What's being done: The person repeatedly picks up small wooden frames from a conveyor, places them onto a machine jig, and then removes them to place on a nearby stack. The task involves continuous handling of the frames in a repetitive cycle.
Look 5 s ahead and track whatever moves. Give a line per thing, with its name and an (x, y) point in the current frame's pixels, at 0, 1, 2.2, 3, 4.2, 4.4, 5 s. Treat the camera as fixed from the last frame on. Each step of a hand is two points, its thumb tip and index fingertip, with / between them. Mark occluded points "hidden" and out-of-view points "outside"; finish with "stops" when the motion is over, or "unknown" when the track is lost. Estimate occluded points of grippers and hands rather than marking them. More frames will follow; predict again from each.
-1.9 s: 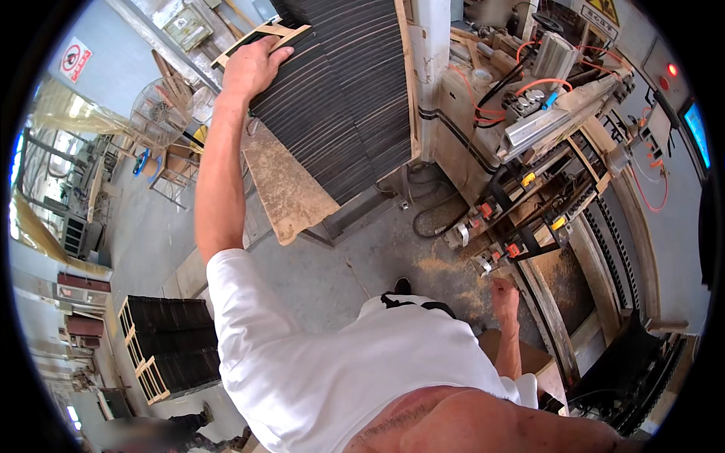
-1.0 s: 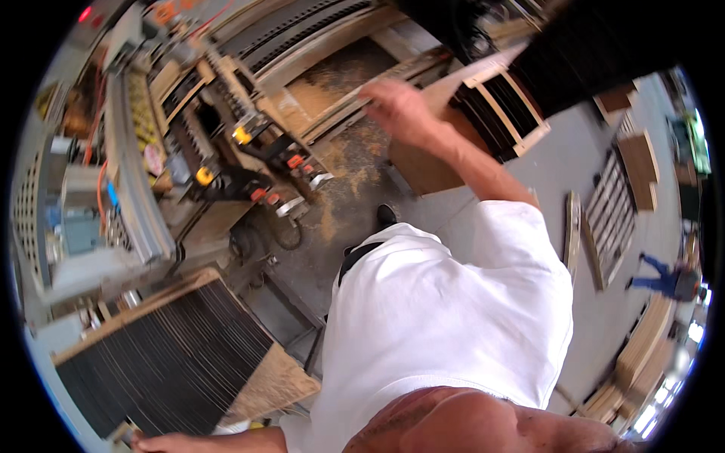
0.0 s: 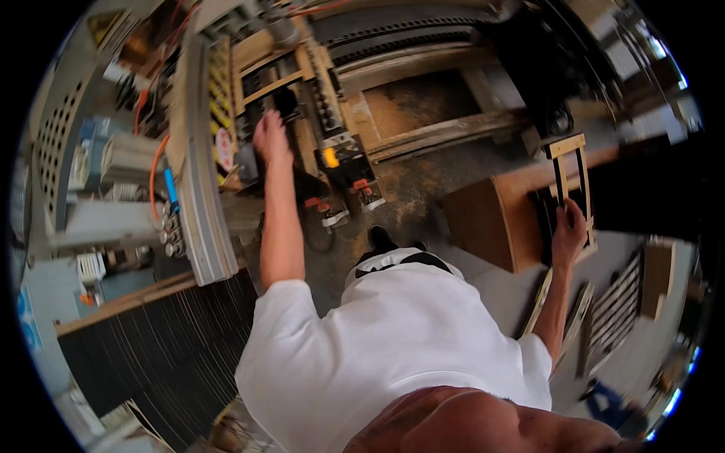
small wooden frame: (271, 74) (304, 219) (330, 273) (333, 359) (141, 419) (142, 422) (148, 435)
small wooden frame: (571, 193) (265, 92) (265, 78) (250, 91) (219, 201) (219, 201) hidden
left hand: (270, 113)/(269, 113) (311, 242)/(311, 233) (333, 273)/(334, 270) (344, 360)/(339, 355) outside/(154, 440) outside/(155, 440) (313, 401)/(315, 396)
right hand: (560, 210)/(567, 201) (288, 105)/(277, 103) (279, 82)/(274, 79) (252, 84)/(247, 74) (420, 243)/(422, 241) (409, 221)/(412, 220) (344, 264)/(348, 262)

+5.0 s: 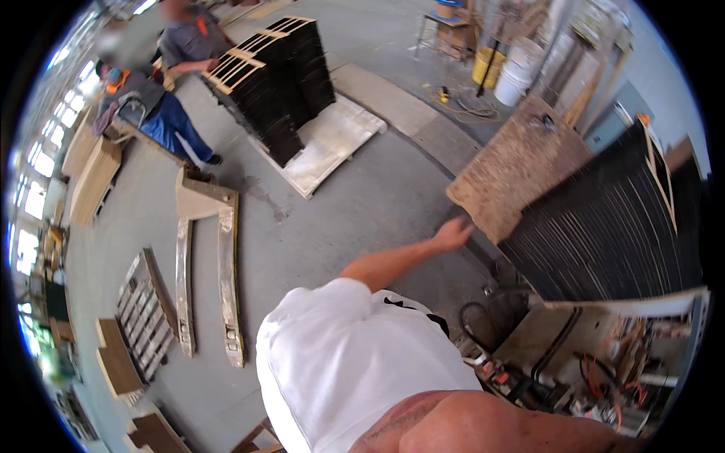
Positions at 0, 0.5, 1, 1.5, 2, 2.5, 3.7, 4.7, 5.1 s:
left hand: (469, 226)/(463, 224) (297, 220)/(293, 224) (299, 234)/(297, 242) (278, 203)/(279, 210) (260, 173)/(257, 177) (248, 91)/(236, 83) (290, 178)/(287, 179) (245, 98)/(238, 93) (261, 188)/(261, 183)
right hand: (462, 346)/(459, 349) (418, 259)/(417, 259) (400, 214)/(403, 215) (360, 144)/(360, 147) (342, 192)/(345, 194) (341, 183)/(342, 186) (359, 203)/(359, 204) (330, 201)/(330, 203) (323, 211)/(325, 213)

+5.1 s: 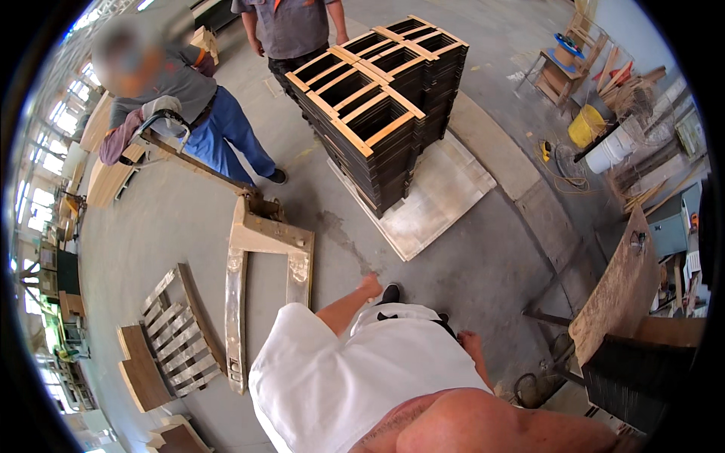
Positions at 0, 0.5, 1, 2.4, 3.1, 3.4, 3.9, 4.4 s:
left hand: (376, 285)/(373, 273) (404, 292)/(401, 287) (444, 305)/(439, 302) (452, 382)/(449, 384) (444, 376)/(441, 377) (456, 387)/(455, 388) (450, 403)/(447, 403) (460, 408)/(458, 408)
right hand: (458, 333)/(458, 331) (471, 349)/(470, 347) (490, 373)/(485, 374) (337, 137)/(336, 136) (259, 328)/(236, 313) (307, 358)/(276, 353) (155, 430)/(164, 424) outside

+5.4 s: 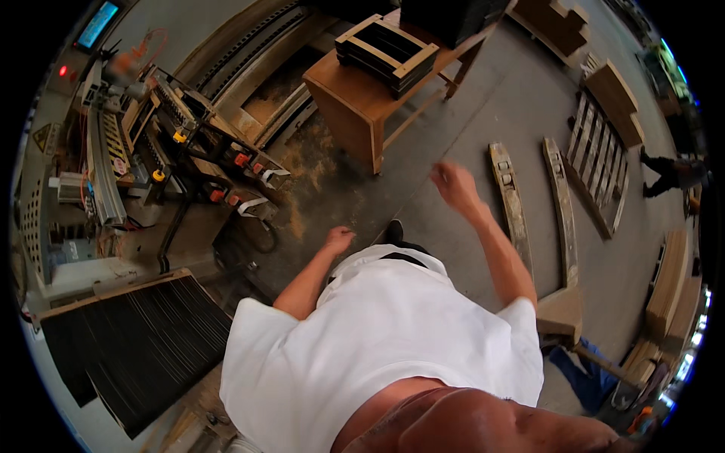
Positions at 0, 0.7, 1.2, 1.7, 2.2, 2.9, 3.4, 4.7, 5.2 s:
small wooden frame: (141, 117) (141, 117) (147, 121) (174, 172) (205, 229) (233, 245) (217, 242) (111, 405) (99, 398)
small wooden frame: (386, 46) (386, 42) (253, 35) (148, 121) (144, 120) stops
left hand: (352, 233)/(350, 232) (168, 149)/(167, 149) (148, 128)/(153, 127) (190, 190)/(194, 186) (220, 244)/(224, 242) (244, 253)/(247, 253) (228, 248)/(231, 249) (120, 430)/(129, 429) (93, 381)/(93, 392)
right hand: (435, 177)/(437, 171) (388, 58)/(392, 52) (269, 47)/(264, 40) (161, 122)/(155, 124) (158, 119)/(151, 124) (152, 118)/(150, 119) (154, 118)/(150, 122) (223, 221)/(220, 219) (274, 202)/(271, 202)

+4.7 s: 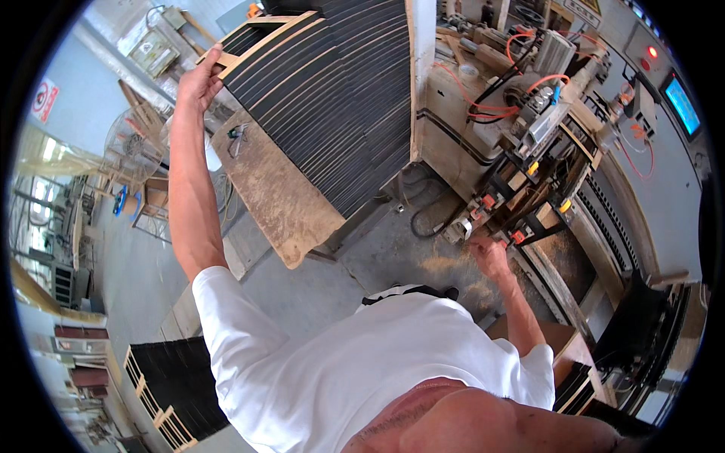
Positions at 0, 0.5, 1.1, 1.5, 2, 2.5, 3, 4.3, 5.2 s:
small wooden frame: (258, 40) (273, 36) (259, 42) (259, 42) (259, 42) (259, 42) (259, 42) (259, 42) hidden
small wooden frame: (580, 137) (580, 137) (580, 137) (580, 137) (580, 137) (570, 159) (520, 213) (468, 200) (253, 40)
small wooden frame: (580, 393) (580, 393) (580, 393) (577, 399) (594, 388) (616, 225) (573, 147) (572, 134) (584, 141)
left hand: (220, 47)/(222, 59) (303, 31)/(281, 21) (338, 61)/(330, 60) (500, 249)/(501, 245) (571, 157)/(564, 157) (560, 164)/(560, 167) (501, 224)/(501, 223) (461, 222)/(455, 216) (210, 51)/(217, 56)
right hand: (476, 248)/(477, 242) (478, 292)/(478, 287) (554, 342)/(561, 335) (563, 401)/(567, 404) (582, 389)/(588, 388) (604, 245)/(608, 238) (571, 162)/(568, 152) (576, 152)/(571, 143) (508, 213)/(509, 206)

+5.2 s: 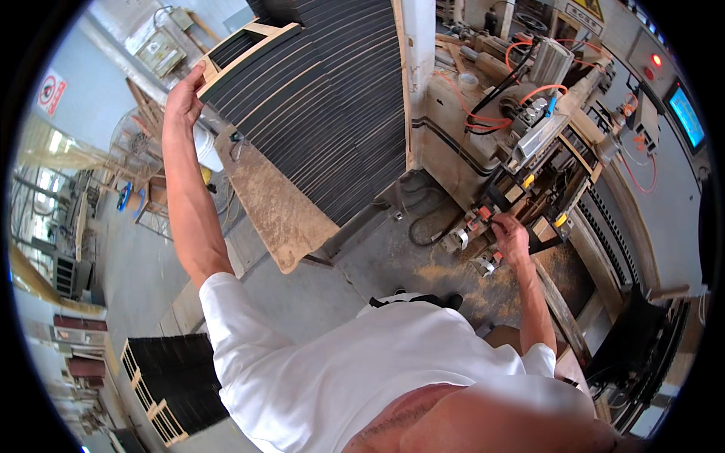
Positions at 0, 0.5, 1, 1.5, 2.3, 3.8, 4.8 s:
small wooden frame: (244, 52) (255, 41) stops
small wooden frame: (580, 149) (580, 149) (580, 149) (580, 149) (573, 157) (457, 225) (191, 71)
small wooden frame: hidden hidden (562, 417) (561, 414) (614, 269) (578, 145) (582, 143)
left hand: (200, 64)/(208, 69) (225, 80)/(229, 72) (435, 279)/(435, 278) (492, 239)/(491, 236) (569, 157)/(568, 159) (450, 244)/(444, 236) (159, 95)/(168, 90)
right hand: (497, 225)/(498, 218) (507, 274)/(510, 265) (558, 404)/(566, 406) (549, 417)/(556, 416) (596, 294)/(602, 288) (574, 162)/(571, 155) (526, 179)/(528, 172)

